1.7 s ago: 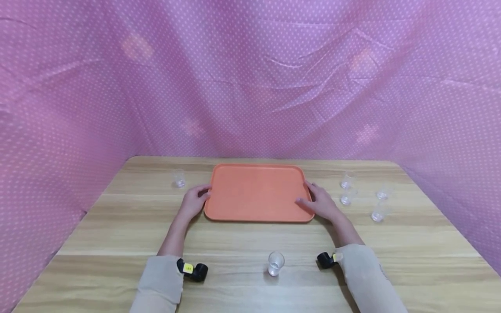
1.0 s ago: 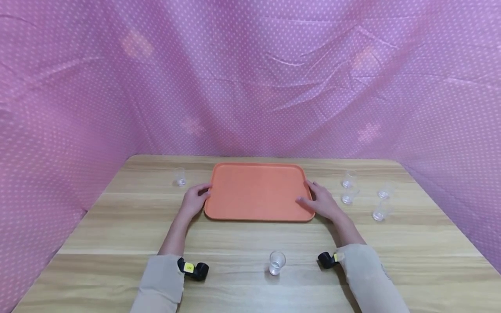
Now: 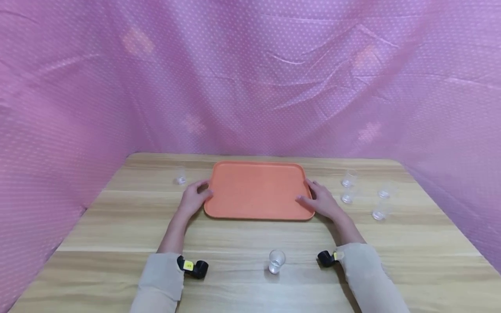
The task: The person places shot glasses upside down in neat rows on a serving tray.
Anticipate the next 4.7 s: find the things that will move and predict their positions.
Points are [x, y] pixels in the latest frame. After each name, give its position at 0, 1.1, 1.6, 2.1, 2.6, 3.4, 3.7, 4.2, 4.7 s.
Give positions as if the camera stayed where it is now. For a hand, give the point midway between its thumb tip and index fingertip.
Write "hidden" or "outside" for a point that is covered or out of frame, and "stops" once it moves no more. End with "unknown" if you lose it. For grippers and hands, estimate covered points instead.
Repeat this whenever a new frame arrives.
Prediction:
clear shot glass: [180, 176] [180, 177] [181, 177] [184, 175] [197, 165] [215, 166] [216, 167] [217, 171] [217, 179]
left hand: [208, 184] [178, 178] [178, 179] [185, 177] [197, 166] [208, 168] [211, 165] [216, 167] [216, 172]

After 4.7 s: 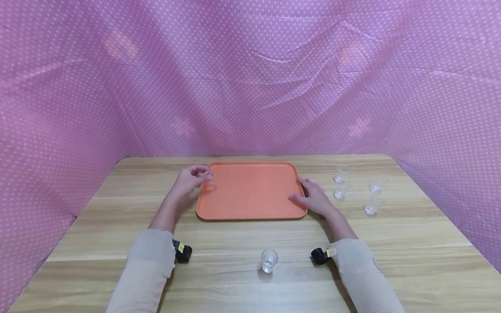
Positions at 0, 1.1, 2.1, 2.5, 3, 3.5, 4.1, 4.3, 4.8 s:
left hand: [207, 174] [199, 171] [198, 190] stops

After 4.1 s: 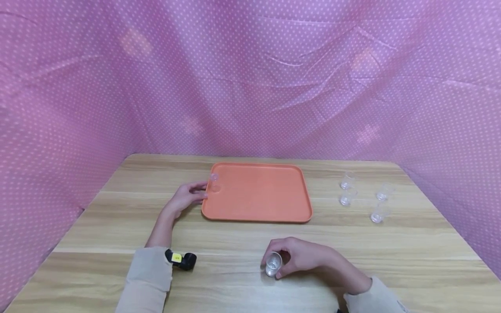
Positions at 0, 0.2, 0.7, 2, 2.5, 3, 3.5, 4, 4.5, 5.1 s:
clear shot glass: [273, 263] [273, 264] [273, 263] [266, 190] [255, 178] [244, 172] [240, 170] [238, 174] [230, 179] [227, 182]
right hand: [267, 271] [266, 272] [267, 270] [263, 196] [255, 182] [243, 177] [241, 172] [234, 169] [223, 173] [220, 176]

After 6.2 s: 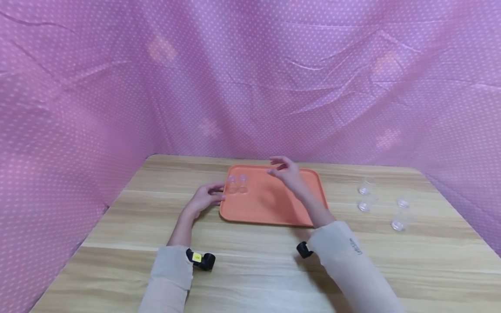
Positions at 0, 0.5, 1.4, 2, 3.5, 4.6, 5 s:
clear shot glass: [366, 203] [366, 203] [366, 203] [367, 203] [365, 202] [340, 192] [321, 187]
right hand: [265, 165] [316, 167] [366, 184] [361, 198] [358, 204] [333, 196] [316, 192]

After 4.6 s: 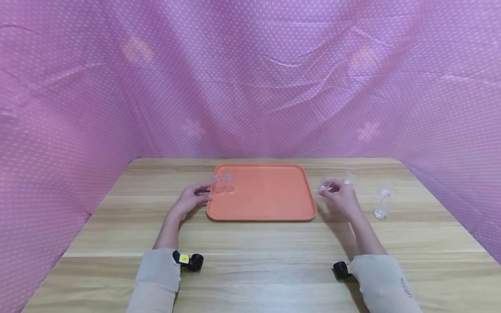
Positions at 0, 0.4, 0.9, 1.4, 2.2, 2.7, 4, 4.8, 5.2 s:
clear shot glass: [323, 185] [305, 181] [285, 174] [271, 173] [258, 174] [248, 174] [241, 181] stops
right hand: [317, 190] [301, 187] [281, 180] [266, 179] [255, 178] [252, 175] [236, 175] [234, 175] [242, 170]

